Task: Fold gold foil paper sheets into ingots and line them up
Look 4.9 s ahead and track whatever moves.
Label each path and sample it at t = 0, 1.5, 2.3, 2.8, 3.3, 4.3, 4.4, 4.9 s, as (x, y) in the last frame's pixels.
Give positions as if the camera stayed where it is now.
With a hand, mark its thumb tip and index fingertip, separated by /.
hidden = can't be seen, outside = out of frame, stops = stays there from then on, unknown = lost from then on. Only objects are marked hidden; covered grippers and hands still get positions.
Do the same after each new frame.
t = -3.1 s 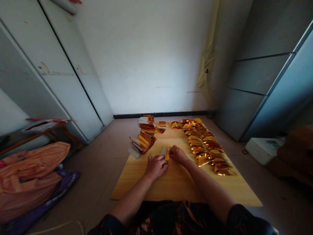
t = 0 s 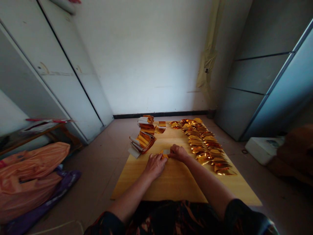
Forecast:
left hand: (164, 162)/(167, 160) (161, 158)/(164, 155) (162, 159)/(164, 154) (162, 159)/(163, 159) stops
right hand: (169, 155)/(172, 154) (170, 161)/(167, 159) (169, 158)/(165, 160) (167, 158)/(166, 158) (169, 156)/(165, 156) (163, 157)/(166, 157) (162, 157)/(165, 157) (165, 156)/(166, 155)

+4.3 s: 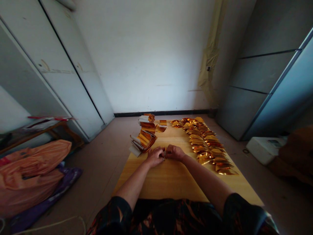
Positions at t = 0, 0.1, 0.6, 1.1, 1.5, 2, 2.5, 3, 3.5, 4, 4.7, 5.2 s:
right hand: (163, 156)/(167, 156) (163, 156)/(166, 156) (166, 155)/(167, 154) (170, 155)/(168, 152) (170, 155)/(168, 153) (165, 158)/(167, 155) (169, 155)/(168, 155) (170, 158)/(171, 160) (172, 155)/(173, 157) (172, 155)/(172, 156) (169, 157)/(172, 156) (169, 157)/(171, 156)

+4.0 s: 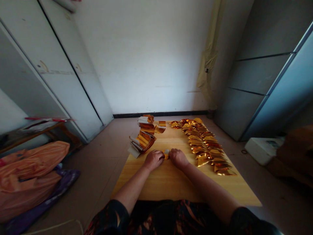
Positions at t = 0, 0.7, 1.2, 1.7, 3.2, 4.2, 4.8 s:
left hand: (163, 158)/(165, 159) (162, 157)/(164, 155) (163, 156)/(164, 156) (159, 155)/(163, 152) (162, 151)/(163, 149) stops
right hand: (171, 156)/(170, 157) (168, 158)/(171, 157) (168, 158)/(170, 157) (171, 153)/(171, 156) (170, 149)/(170, 150) stops

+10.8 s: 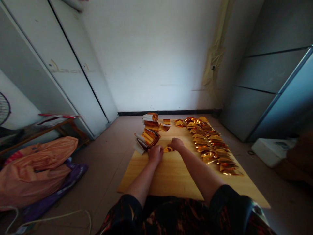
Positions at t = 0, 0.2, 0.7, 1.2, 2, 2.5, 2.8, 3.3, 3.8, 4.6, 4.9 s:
left hand: (162, 150)/(162, 150) (161, 151)/(162, 151) (161, 151)/(164, 150) (166, 153)/(166, 150) (166, 151)/(167, 145) (165, 151)/(167, 143) (166, 151)/(167, 143) (166, 148)/(167, 145) (167, 148)/(168, 145) (165, 147)/(166, 143) (165, 147)/(166, 143)
right hand: (168, 147)/(172, 145) (164, 151)/(170, 143) (170, 149)/(171, 146) (174, 150)/(170, 150) (174, 149)/(172, 150) (174, 147)/(173, 149) (174, 147)/(173, 149) (175, 149)/(174, 148) (172, 148)/(174, 149) (177, 148)/(175, 148) (178, 148)/(176, 148)

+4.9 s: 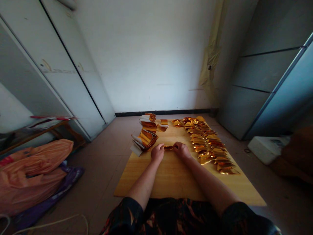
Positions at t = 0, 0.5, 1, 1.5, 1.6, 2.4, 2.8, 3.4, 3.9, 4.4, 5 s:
left hand: (162, 148)/(164, 144) (162, 148)/(160, 140) (164, 146)/(164, 141) (164, 145)/(164, 142) (164, 145)/(164, 142) (163, 148)/(165, 143) (166, 147)/(162, 137) (165, 147)/(159, 137) (167, 146)/(163, 137) (167, 147)/(167, 140) (165, 145)/(162, 137)
right hand: (175, 148)/(173, 148) (176, 145)/(174, 146) (178, 142)/(176, 143) (176, 144)/(175, 144) (176, 144)/(175, 144) (175, 146)/(174, 147) (174, 144)/(173, 146) (173, 145)/(172, 145) (169, 144)/(169, 145) (170, 143)/(169, 147) (174, 146)/(173, 147)

